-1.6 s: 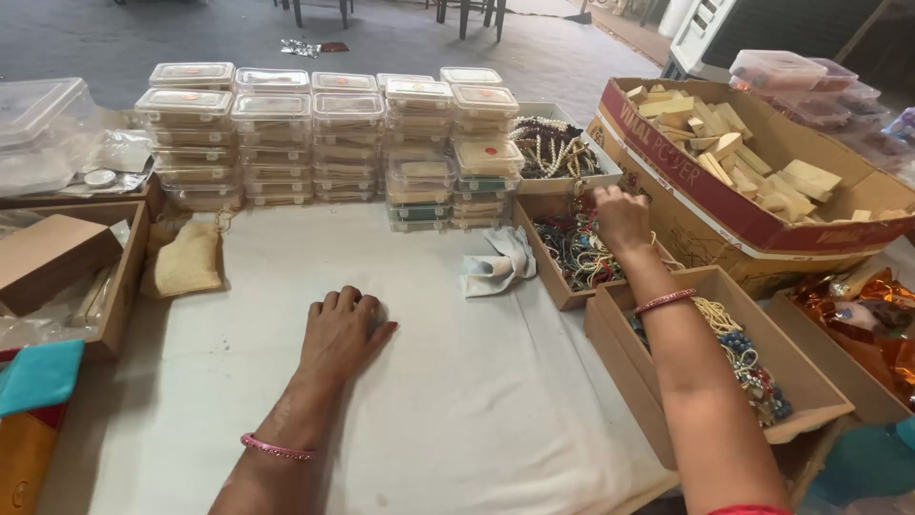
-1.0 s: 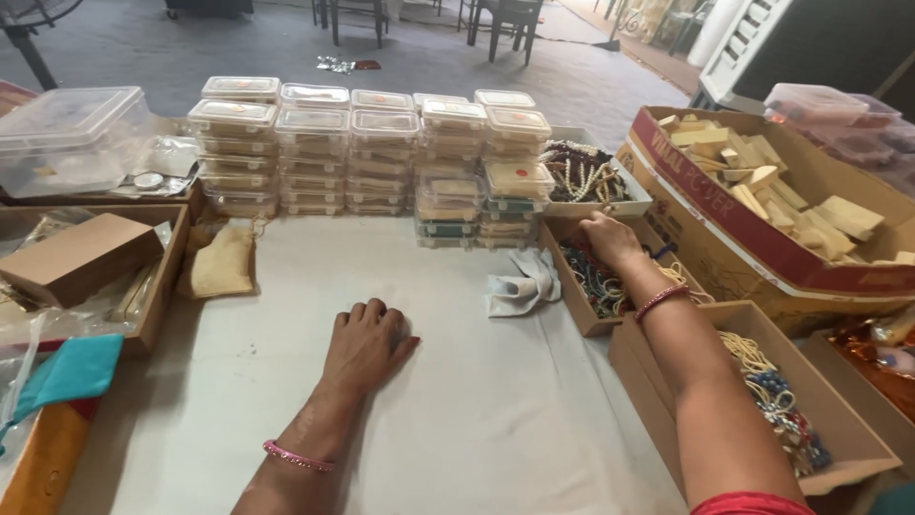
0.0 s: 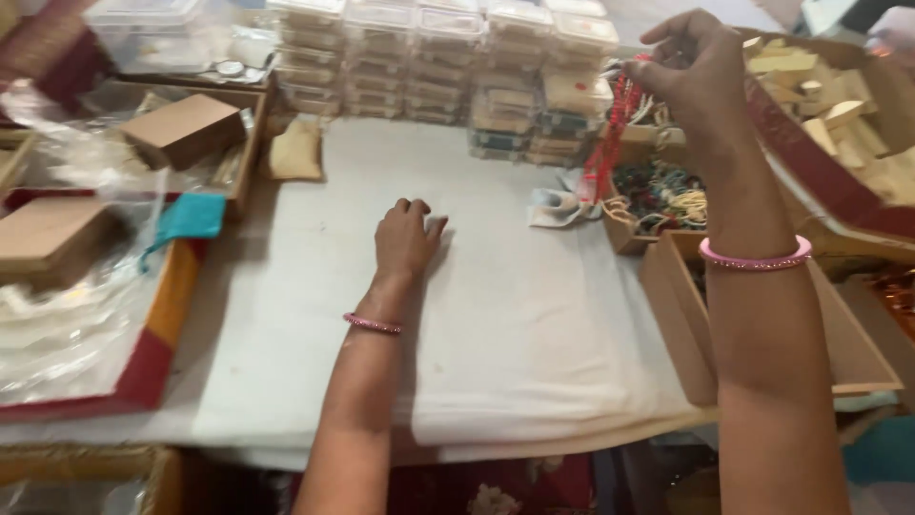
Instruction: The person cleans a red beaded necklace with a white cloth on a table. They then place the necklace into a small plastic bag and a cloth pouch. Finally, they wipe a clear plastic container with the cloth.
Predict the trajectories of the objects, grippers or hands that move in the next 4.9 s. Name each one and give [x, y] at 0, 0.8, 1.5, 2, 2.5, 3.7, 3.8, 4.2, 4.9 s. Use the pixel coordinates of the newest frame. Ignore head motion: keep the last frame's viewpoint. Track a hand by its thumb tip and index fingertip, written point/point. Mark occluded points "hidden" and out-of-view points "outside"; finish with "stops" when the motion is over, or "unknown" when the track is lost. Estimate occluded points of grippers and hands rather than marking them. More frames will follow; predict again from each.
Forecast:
red beaded necklace: [613, 129] [466, 270] [510, 227] [473, 238] [470, 235] [497, 227] [532, 198] [475, 253] [437, 247]
cream beaded necklace: [583, 205] [485, 290] [636, 183] [735, 161] [711, 225] stops
white cloth: [560, 205] [560, 205] [560, 205] [560, 205] [560, 205] [582, 205] [582, 203] [574, 205] [498, 223]
left hand: [443, 218]/[426, 212] [457, 261]/[450, 251] [456, 250]/[448, 244] [427, 222]/[419, 220] [424, 218]/[435, 204] [509, 167]/[506, 168] [544, 148]/[542, 139] [418, 219]/[411, 209] [399, 248]/[398, 242]
right hand: [630, 71]/[645, 41] [505, 293]/[502, 284] [673, 170]/[671, 160] [786, 111]/[799, 98] [539, 224]/[553, 201] [535, 231]/[560, 222] [535, 230]/[559, 221] [542, 227]/[560, 221] [514, 253]/[504, 242]

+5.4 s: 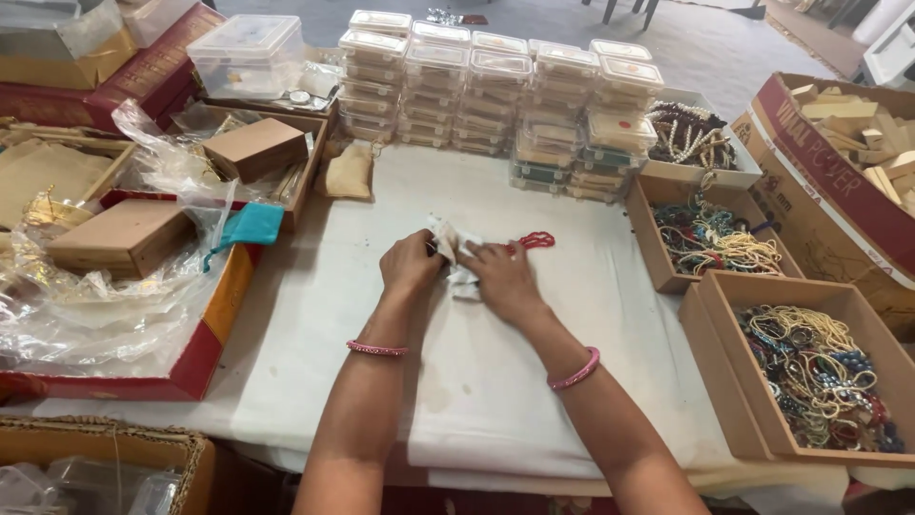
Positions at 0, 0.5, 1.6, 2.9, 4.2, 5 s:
red beaded necklace: [526, 242] [485, 249] [471, 253] [471, 250] [485, 252] [486, 254]
white cloth: [457, 255] [543, 228] [477, 228] [514, 216] [548, 221] [544, 217]
right hand: [479, 276]/[455, 248] [557, 246]/[560, 219] [484, 272]/[483, 244] [490, 264]/[493, 229] [522, 243]/[535, 227] [518, 248]/[527, 227]

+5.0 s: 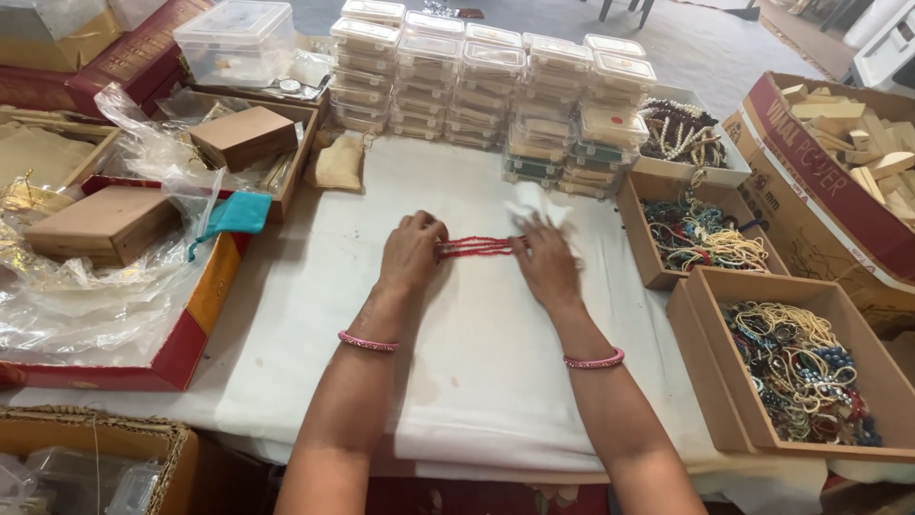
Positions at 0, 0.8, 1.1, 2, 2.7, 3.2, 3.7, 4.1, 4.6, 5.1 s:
red beaded necklace: [478, 248] [524, 228] [475, 241] [484, 244] [468, 249] [460, 253] [478, 251] [470, 249] [481, 243] [487, 244]
white cloth: [538, 210] [481, 235] [528, 221] [540, 223] [511, 224] [489, 230] [544, 220] [495, 223] [562, 208] [582, 215]
right hand: [509, 241]/[520, 221] [455, 285]/[462, 247] [492, 255]/[509, 230] [502, 243]/[519, 226] [484, 257]/[493, 245] [465, 274]/[466, 237] [501, 244]/[525, 220] [467, 266]/[480, 228] [519, 237]/[536, 217] [547, 238]/[567, 230]

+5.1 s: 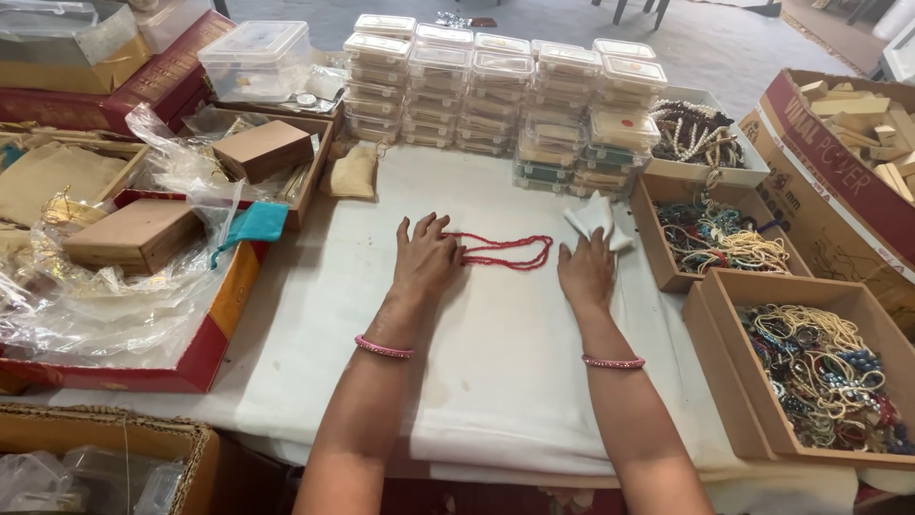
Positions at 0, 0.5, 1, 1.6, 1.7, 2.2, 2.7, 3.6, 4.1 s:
red beaded necklace: [502, 252] [504, 251] [479, 259] [480, 260] [555, 252] [498, 258] [492, 255] [503, 258] [470, 256]
white cloth: [596, 222] [576, 227] [505, 232] [514, 217] [504, 245] [569, 208] [553, 226] [555, 228] [496, 241]
right hand: [562, 245]/[582, 237] [545, 248]/[560, 245] [487, 272]/[494, 249] [502, 257]/[514, 227] [469, 289]/[468, 250] [543, 243]/[562, 228] [527, 260]/[544, 236] [568, 253]/[556, 245] [478, 277]/[487, 242]

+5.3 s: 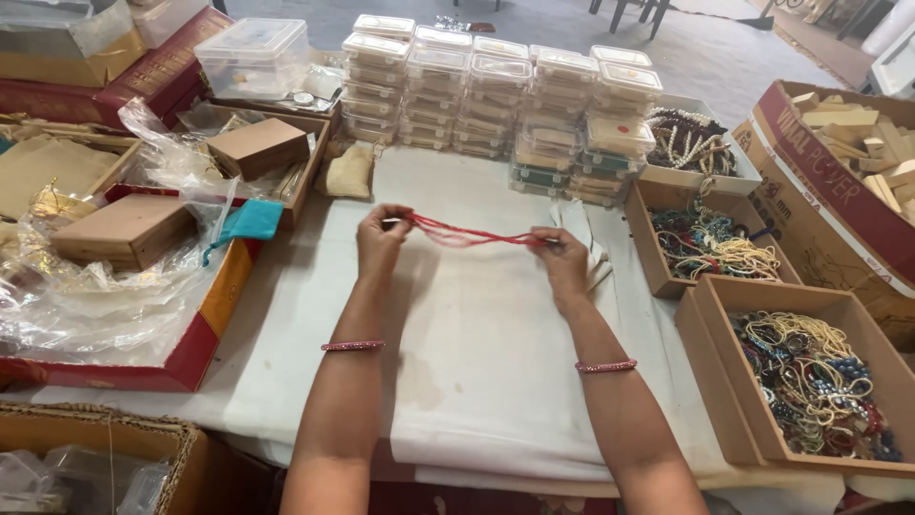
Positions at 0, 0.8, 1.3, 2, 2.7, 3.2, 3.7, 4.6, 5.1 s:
red beaded necklace: [469, 235] [523, 248] [499, 258] [516, 263] [509, 266] [494, 273] [512, 266] [470, 274] [483, 267]
white cloth: [583, 236] [466, 241] [547, 220] [555, 227] [557, 226] [489, 242] [540, 199] [497, 244] [514, 209]
left hand: [409, 218]/[411, 212] [448, 269]/[439, 257] [448, 265]/[450, 254] [471, 273]/[469, 269] [459, 272]/[455, 263] [469, 266]/[461, 269] [471, 268]/[477, 249] [464, 263]/[452, 253] [439, 257]/[428, 249]
right hand: [529, 247]/[531, 234] [461, 287]/[468, 249] [563, 244]/[559, 226] [574, 260]/[561, 243] [576, 266]/[561, 245] [526, 269]/[502, 258] [562, 245]/[552, 219] [490, 269]/[487, 247] [534, 244]/[528, 232]

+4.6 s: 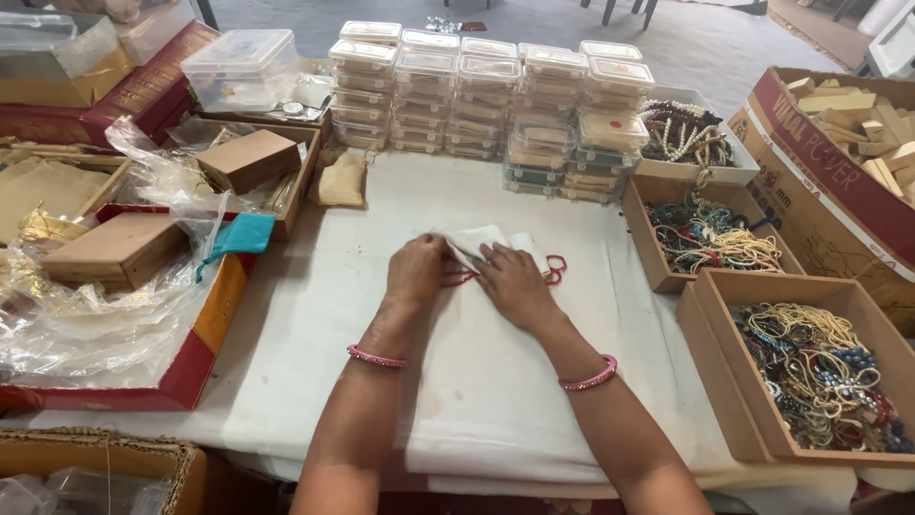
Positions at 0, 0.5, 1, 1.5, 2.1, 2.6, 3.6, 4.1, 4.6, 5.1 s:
red beaded necklace: [463, 276] [476, 269] [480, 265] [526, 261] [471, 264] [470, 262] [474, 262] [521, 263] [497, 259] [483, 260]
white cloth: [489, 246] [504, 210] [536, 221] [456, 253] [495, 199] [504, 223] [524, 234] [448, 242] [580, 218] [582, 236]
left hand: [457, 266]/[445, 257] [432, 261]/[421, 254] [430, 266]/[416, 259] [434, 266]/[416, 260] [438, 262]/[418, 258] [435, 261]/[420, 261] [433, 260]/[421, 261] [452, 267]/[433, 252] [442, 257]/[437, 252] [473, 242]/[477, 244]
right hand: [484, 271]/[480, 249] [526, 244]/[520, 232] [521, 257]/[540, 234] [455, 291]/[464, 254] [498, 254]/[507, 223] [502, 261]/[517, 237] [543, 262]/[538, 253] [462, 287]/[459, 246] [581, 248]/[594, 224] [495, 258]/[490, 242]

